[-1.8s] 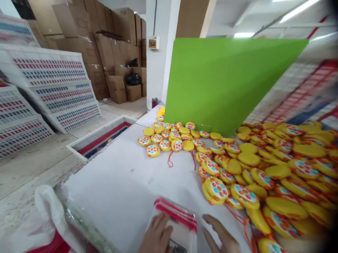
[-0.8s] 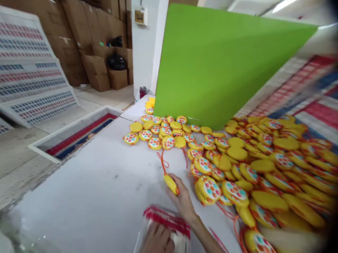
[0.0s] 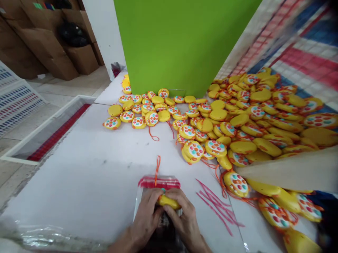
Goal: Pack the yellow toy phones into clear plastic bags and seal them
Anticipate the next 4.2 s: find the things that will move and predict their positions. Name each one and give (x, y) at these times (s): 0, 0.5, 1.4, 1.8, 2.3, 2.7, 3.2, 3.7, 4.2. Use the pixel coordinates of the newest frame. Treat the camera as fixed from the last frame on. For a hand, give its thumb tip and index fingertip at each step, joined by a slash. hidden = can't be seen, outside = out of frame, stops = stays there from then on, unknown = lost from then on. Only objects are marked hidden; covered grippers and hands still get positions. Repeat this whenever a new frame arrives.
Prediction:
yellow toy phone: (168, 202) (176, 195) (168, 191) (169, 198) (169, 201) (160, 231) (158, 229) (161, 229) (160, 225)
clear plastic bag: (157, 209) (157, 209) (157, 209) (158, 219) (157, 222) (160, 225) (157, 225) (159, 226) (159, 223)
left hand: (162, 205)/(165, 195) (161, 202)/(165, 195) (167, 204)/(171, 197) (146, 197)/(148, 192) (153, 188)/(153, 192) (154, 190)/(154, 197) (154, 196)/(157, 204) (155, 196)/(159, 201) (150, 195)/(149, 199)
right hand: (165, 206)/(164, 199) (185, 193)/(181, 183) (178, 198)/(174, 180) (176, 205)/(172, 187) (177, 200)/(170, 183) (167, 212)/(169, 219) (158, 193)/(155, 196) (171, 186)/(168, 189) (218, 207)/(214, 206)

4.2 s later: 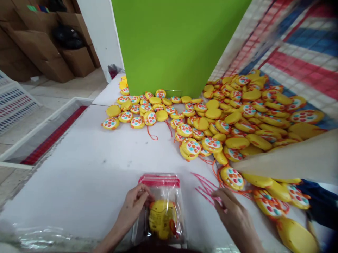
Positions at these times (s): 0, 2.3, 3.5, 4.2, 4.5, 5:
yellow toy phone: (150, 118) (154, 146) (165, 181) (180, 196) (181, 215) (163, 190)
left hand: (150, 190)/(149, 195) (149, 160)/(150, 155) (158, 198)/(161, 192) (162, 198)/(166, 196) (161, 196)/(166, 193) (160, 206)/(162, 208)
right hand: (215, 199)/(211, 199) (158, 146)/(156, 142) (171, 180)/(169, 171) (186, 195)/(184, 186) (188, 217)/(179, 205) (170, 199)/(166, 180)

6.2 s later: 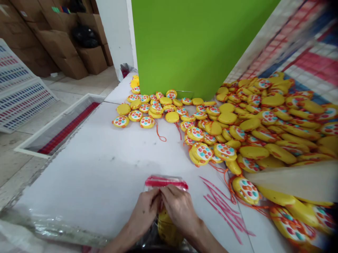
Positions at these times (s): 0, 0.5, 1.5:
left hand: (162, 195)/(168, 201) (157, 193)/(158, 202) (154, 195)/(155, 197)
right hand: (165, 193)/(160, 195) (231, 203)/(232, 208) (187, 200)/(188, 205)

